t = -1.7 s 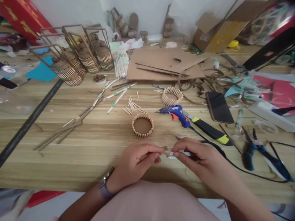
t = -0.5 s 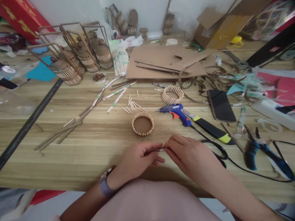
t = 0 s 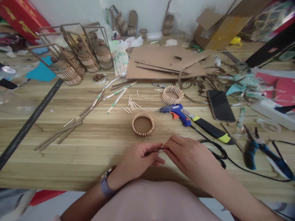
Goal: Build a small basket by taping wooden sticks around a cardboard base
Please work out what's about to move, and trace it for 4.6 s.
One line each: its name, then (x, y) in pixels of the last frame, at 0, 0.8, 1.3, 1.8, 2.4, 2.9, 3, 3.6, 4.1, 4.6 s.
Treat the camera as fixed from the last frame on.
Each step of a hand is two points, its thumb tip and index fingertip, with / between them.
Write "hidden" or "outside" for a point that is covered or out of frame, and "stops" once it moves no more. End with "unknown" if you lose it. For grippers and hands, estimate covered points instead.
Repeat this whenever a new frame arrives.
thin roll of double-sided tape: hidden hidden hidden hidden hidden hidden hidden (170, 148) (167, 142) (167, 134)
small cardboard piece: (162, 148) (161, 150) (164, 150) (164, 150) (164, 151) (162, 151) (160, 149) (153, 148) (145, 146) (144, 138)
left hand: (160, 155)/(168, 146) (159, 152)/(164, 143) (159, 153)/(165, 147) (156, 152)/(163, 147) (162, 155)/(167, 152) (158, 153)/(159, 154) (157, 152)/(159, 154) (151, 146)/(157, 154) (145, 139)/(149, 144) (147, 136)/(147, 138)
right hand: (170, 145)/(170, 153) (168, 147)/(164, 152) (172, 148)/(165, 151) (172, 148)/(167, 153) (170, 150)/(166, 156) (169, 151)/(163, 155) (170, 150)/(162, 153) (165, 152)/(154, 149) (169, 159)/(156, 143) (167, 145)/(160, 140)

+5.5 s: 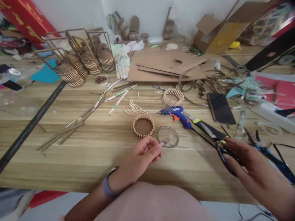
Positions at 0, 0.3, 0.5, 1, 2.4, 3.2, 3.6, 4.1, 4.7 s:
black scissors: (219, 147) (209, 174) (202, 178) (202, 174) (195, 150) stops
small cardboard piece: (164, 142) (169, 142) (174, 143) (181, 148) (180, 158) (168, 148) (166, 148) (163, 146) (163, 148)
left hand: (164, 146)/(157, 152) (167, 143)/(166, 155) (173, 143)/(172, 155) (182, 149)/(181, 160) (181, 160)/(172, 160) (162, 147)/(166, 149) (166, 151)/(165, 152) (161, 147)/(159, 148) (159, 150)/(162, 154)
right hand: (219, 154)/(218, 137) (198, 171)/(183, 159) (190, 166)/(177, 169) (195, 170)/(179, 164) (186, 159)/(183, 160) (172, 147)/(174, 154) (167, 145)/(170, 153) (170, 148)/(166, 147) (167, 148)/(165, 151)

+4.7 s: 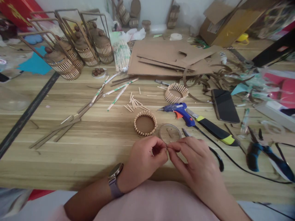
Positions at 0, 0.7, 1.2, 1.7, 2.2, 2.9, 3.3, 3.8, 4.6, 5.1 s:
small cardboard piece: (167, 148) (168, 149) (169, 149) (162, 142) (162, 142) (151, 138) (124, 125) (134, 130) (155, 142) (156, 144)
left hand: (162, 150)/(165, 154) (162, 152)/(165, 156) (164, 152)/(167, 156) (159, 143)/(158, 145) (159, 143)/(156, 144) (152, 138)/(148, 140) (123, 120)/(120, 118) (147, 130)/(137, 117) (148, 138)/(141, 116) (155, 145)/(144, 115)
right hand: (171, 148)/(168, 151) (173, 150)/(170, 153) (173, 149)/(171, 155) (195, 136)/(194, 138) (179, 150)/(180, 149) (173, 139)/(172, 142) (153, 138)/(152, 142) (155, 123)/(159, 126) (156, 144)/(163, 149) (156, 144)/(164, 149)

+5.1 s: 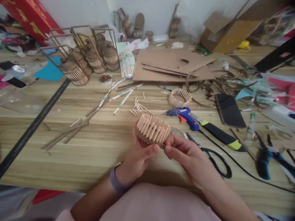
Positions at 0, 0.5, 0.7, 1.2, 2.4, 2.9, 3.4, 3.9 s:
left hand: (161, 147)/(149, 119) (161, 144)/(146, 119) (159, 143)/(149, 124) (159, 144)/(144, 121) (158, 149)/(139, 119) (146, 142)/(139, 121) (148, 147)/(137, 123) (146, 144)/(140, 122)
right hand: (162, 146)/(169, 152) (161, 147)/(167, 153) (161, 147)/(165, 153) (160, 145)/(168, 152) (162, 147)/(169, 153) (162, 147)/(171, 156) stops

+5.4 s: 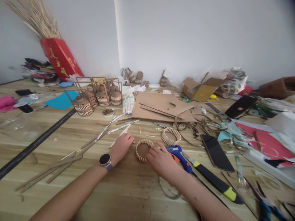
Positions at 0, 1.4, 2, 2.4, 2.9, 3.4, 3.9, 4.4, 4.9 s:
thin roll of double-sided tape: (170, 185) (170, 185) (170, 185) (170, 185) (170, 185) (170, 185) (167, 182) (159, 190) (207, 194)
long cardboard strip: hidden (203, 121) (260, 118) (157, 217) (164, 215) (167, 212) (163, 210) (161, 205) (169, 205)
right hand: (149, 156)/(148, 160) (205, 116)/(206, 113) (263, 120)/(250, 122) (164, 220)/outside outside (194, 211)/(201, 216) (169, 195)/(170, 203) (161, 204)/(156, 205) (203, 194)/(198, 187)

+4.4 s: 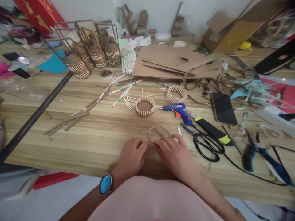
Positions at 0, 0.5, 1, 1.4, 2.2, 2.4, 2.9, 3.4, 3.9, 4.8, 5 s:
thin roll of double-sided tape: (159, 136) (205, 134) (163, 140) (160, 140) (179, 160) (158, 156) (155, 154) (155, 154) (155, 155) (163, 155) (173, 152)
long cardboard strip: (159, 145) (166, 145) (157, 146) (156, 146) (155, 146) (153, 145) hidden hidden hidden (148, 143) (150, 144)
left hand: (146, 146)/(146, 150) (147, 153)/(149, 147) (145, 148)/(148, 145) (145, 147)/(148, 146) (144, 158)/(146, 151) (141, 160)/(147, 151) (136, 161)/(138, 155) (136, 161)/(137, 155) (137, 161)/(138, 155) (137, 155)/(135, 155) (138, 154)/(136, 151)
right hand: (159, 144)/(155, 145) (201, 134)/(197, 130) (158, 153)/(152, 151) (158, 157)/(150, 154) (164, 146)/(167, 152) (145, 143)/(146, 148) (141, 143)/(141, 147) (141, 142)/(141, 146) (141, 142)/(141, 145) (148, 141)/(153, 151) (158, 143)/(162, 151)

